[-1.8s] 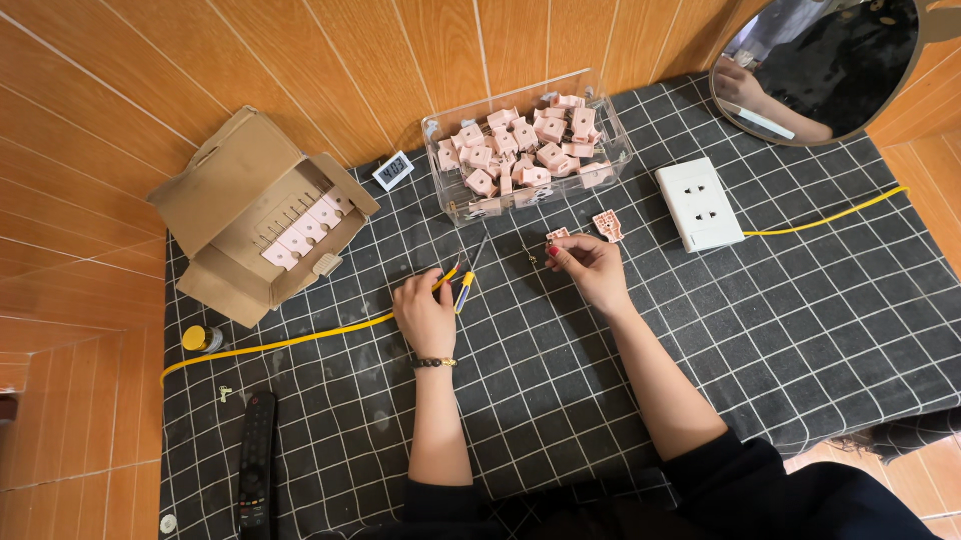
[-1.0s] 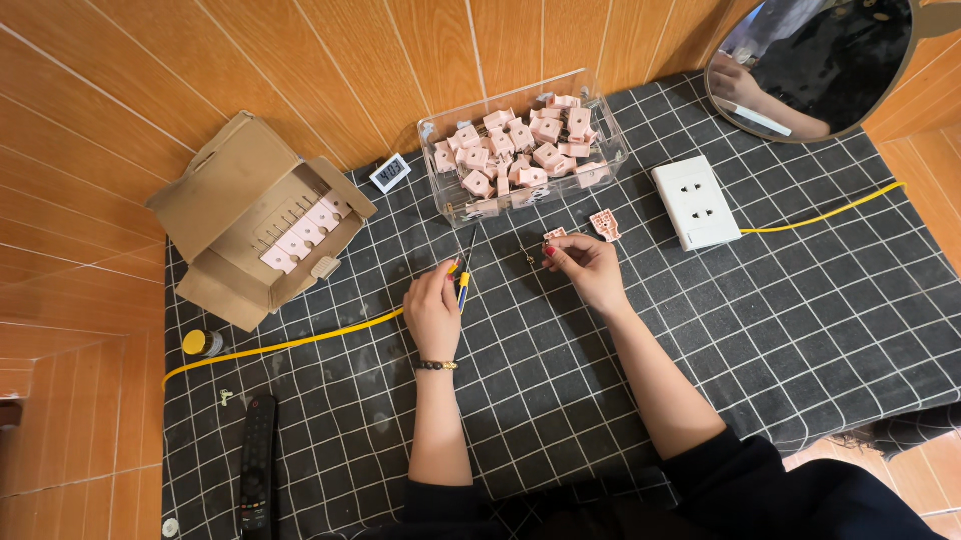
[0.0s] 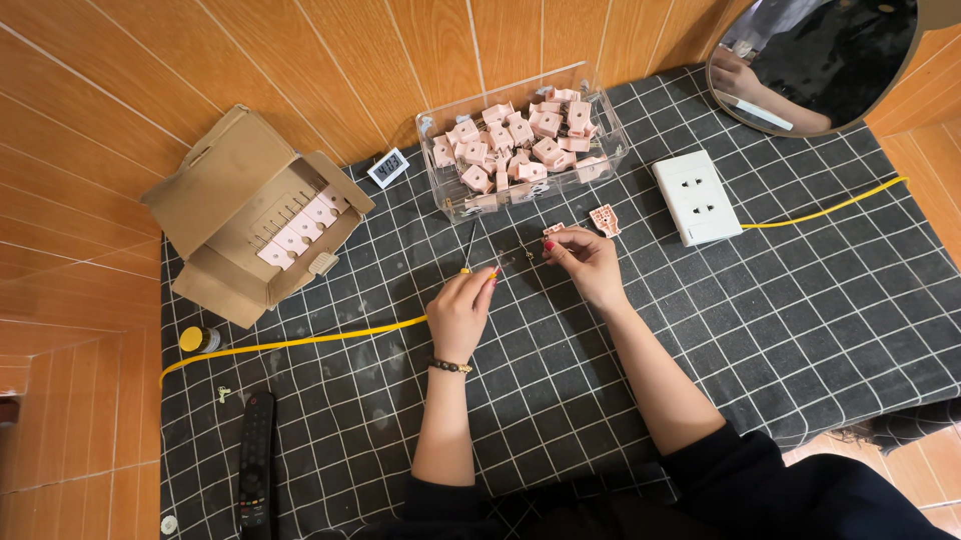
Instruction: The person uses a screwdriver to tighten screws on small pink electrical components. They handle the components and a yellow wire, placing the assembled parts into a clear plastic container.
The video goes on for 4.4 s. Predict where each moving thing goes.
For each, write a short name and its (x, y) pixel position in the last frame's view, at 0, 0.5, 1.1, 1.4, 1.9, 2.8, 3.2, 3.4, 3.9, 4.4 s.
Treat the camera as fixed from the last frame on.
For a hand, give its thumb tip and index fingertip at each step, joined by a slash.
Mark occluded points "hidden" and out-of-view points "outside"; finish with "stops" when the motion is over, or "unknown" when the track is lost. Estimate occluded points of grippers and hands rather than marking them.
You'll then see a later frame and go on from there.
metal plug prong: (544, 247) (541, 250) (541, 250) (540, 251) (540, 251) (534, 259) (531, 264) (530, 265) (528, 268) (525, 271)
left hand: (493, 277)/(494, 264) (507, 282)/(507, 271) (512, 284)/(512, 272) (511, 284)/(512, 272) (511, 283)/(512, 272) (516, 289)/(519, 280) stops
right hand: (541, 240)/(540, 235) (540, 242)/(538, 235) (539, 243)/(538, 236) (538, 242)/(537, 236) (539, 240)/(537, 234) (534, 250)/(531, 246) (528, 258)/(526, 253) (529, 259)/(526, 251) (529, 261)/(529, 256) (520, 267)/(522, 260)

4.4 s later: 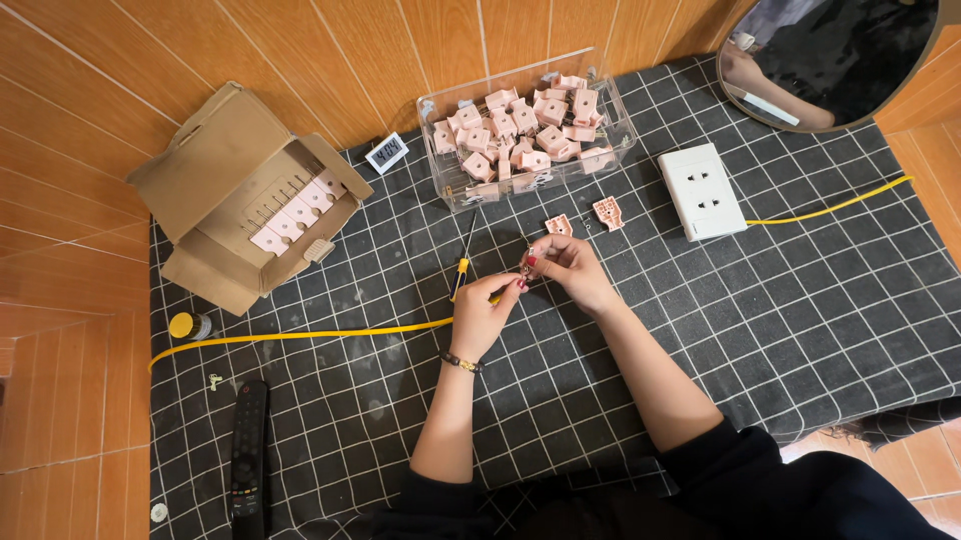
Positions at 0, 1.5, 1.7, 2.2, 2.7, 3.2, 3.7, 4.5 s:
left hand: (520, 281)/(525, 275) (521, 279)/(523, 278) (524, 279)/(522, 279) (522, 277)/(523, 279) (510, 280)/(511, 272) (509, 275)/(508, 265) (503, 272)/(499, 261) (517, 283)/(519, 270)
right hand: (523, 259)/(524, 253) (516, 274)/(517, 276) (522, 276)/(524, 277) (522, 279)/(523, 279) (526, 258)/(529, 261) (525, 253)/(527, 258) (535, 247)/(526, 243) (539, 244)/(537, 241)

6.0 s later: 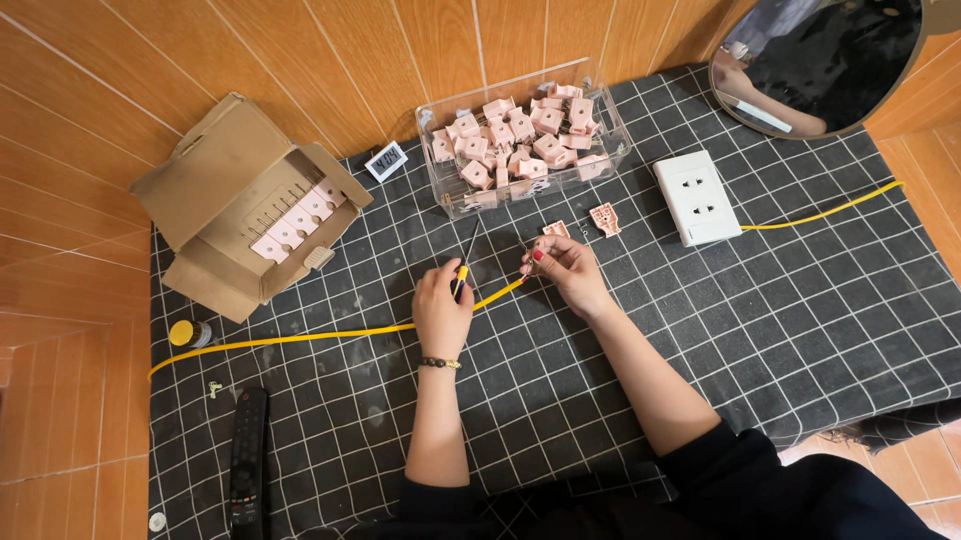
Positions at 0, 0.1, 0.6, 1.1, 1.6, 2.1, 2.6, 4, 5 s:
yellow-handled screwdriver: (463, 273) (462, 270) (469, 280) (465, 286) (467, 282) (468, 285) (472, 288) (443, 280) (443, 280)
metal plug prong: (532, 258) (533, 258) (536, 255) (533, 257) (530, 259) (530, 258) (535, 256) (522, 234) (522, 231)
left hand: (467, 285)/(458, 260) (459, 282)/(458, 262) (470, 283)/(468, 273) (465, 284)/(466, 278) (466, 285)/(475, 281) (461, 268)/(469, 269) (473, 283)/(486, 275) (506, 282)/(508, 275) (504, 283)/(503, 274)

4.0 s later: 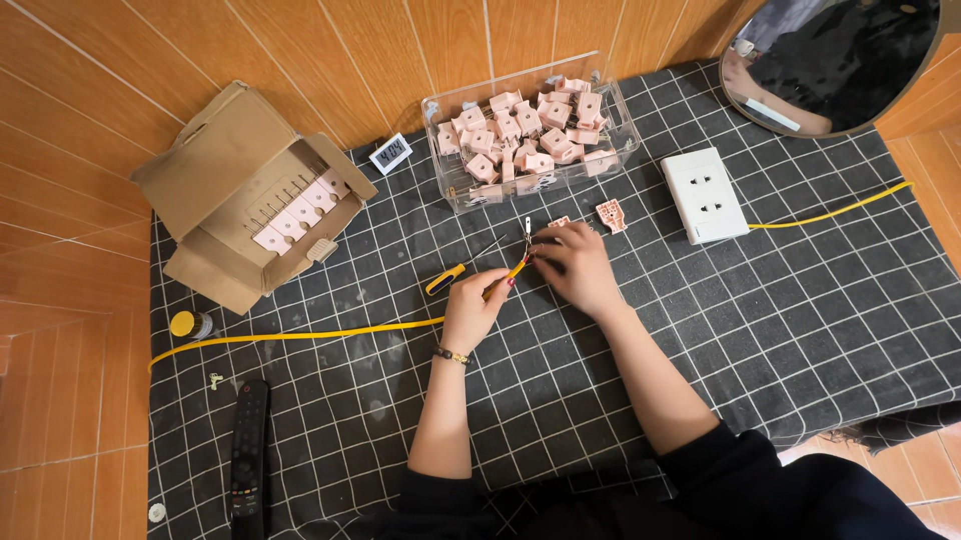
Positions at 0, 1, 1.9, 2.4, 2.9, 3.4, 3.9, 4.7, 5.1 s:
left hand: (511, 277)/(512, 269) (508, 278)/(508, 269) (511, 277)/(509, 269) (513, 277)/(512, 267) (515, 279)/(516, 270) (514, 275)/(516, 269) (503, 273)/(508, 266) (468, 270)/(468, 269) (468, 271)/(468, 270)
right hand: (531, 258)/(530, 252) (538, 251)/(539, 247) (550, 237)/(551, 233) (549, 232)/(549, 233) (547, 236)/(547, 232) (544, 242)/(543, 234) (540, 243)/(536, 240) stops

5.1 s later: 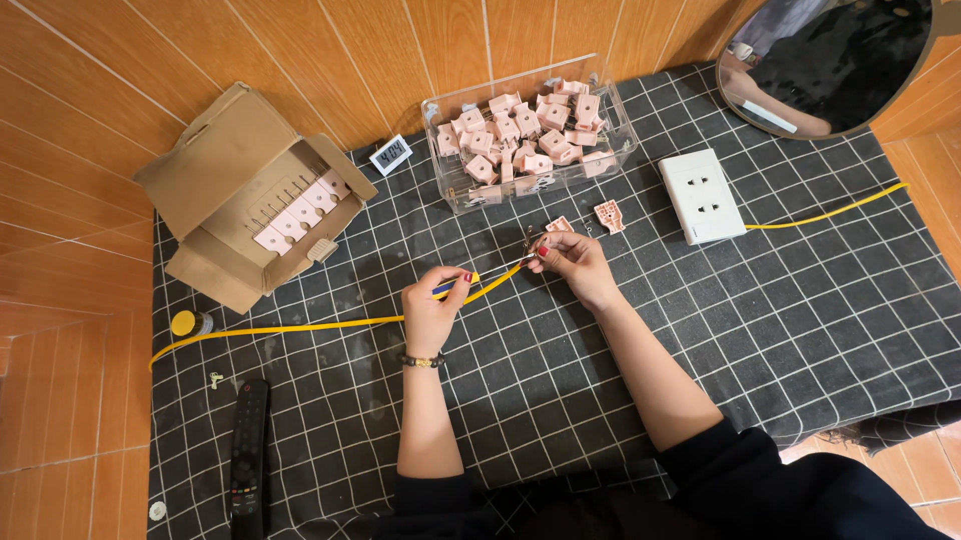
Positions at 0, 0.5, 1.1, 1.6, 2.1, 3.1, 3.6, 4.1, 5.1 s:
pink plug shell half: (608, 216) (608, 216) (608, 216) (608, 216) (608, 216) (607, 213) (600, 213) (549, 234) (549, 239)
metal plug prong: (529, 234) hidden hidden hidden hidden (512, 211) (519, 213) (539, 216) hidden
metal plug prong: (535, 255) (533, 256) (534, 254) (535, 253) (536, 251) (522, 228) (531, 233) hidden hidden
left hand: (469, 271)/(469, 270) (474, 277)/(479, 267) (469, 269)/(471, 252) (475, 270)/(478, 265) (461, 261)/(465, 250) (488, 272)/(485, 265) (496, 276)/(497, 262) (505, 280)/(518, 257) (507, 283)/(522, 262)
right hand: (534, 244)/(531, 242) (532, 244)/(529, 243) (533, 243)/(531, 242) (535, 242)/(534, 239) (535, 242)/(535, 240) (619, 212)/(631, 197) (596, 214)/(607, 207) (545, 240)/(542, 221) (541, 236)/(540, 226)

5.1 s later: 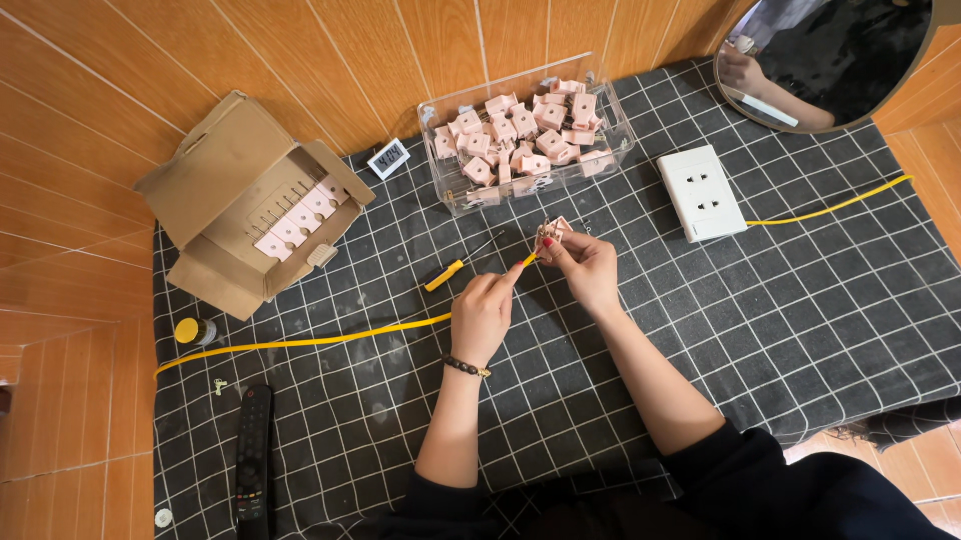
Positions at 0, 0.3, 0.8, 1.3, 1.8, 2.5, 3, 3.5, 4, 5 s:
pink plug shell half: (548, 239) (549, 241) (543, 244) (542, 245) (543, 245) (542, 245) (530, 253) (521, 263) (518, 265) (514, 273)
right hand: (540, 236)/(539, 226) (545, 231)/(542, 225) (548, 232)/(544, 231) (546, 234)/(547, 229) (554, 232)/(553, 228) (549, 233)/(543, 226) (525, 254)/(520, 241) (508, 269)/(502, 256) (512, 269)/(502, 256) (508, 277)/(501, 265)

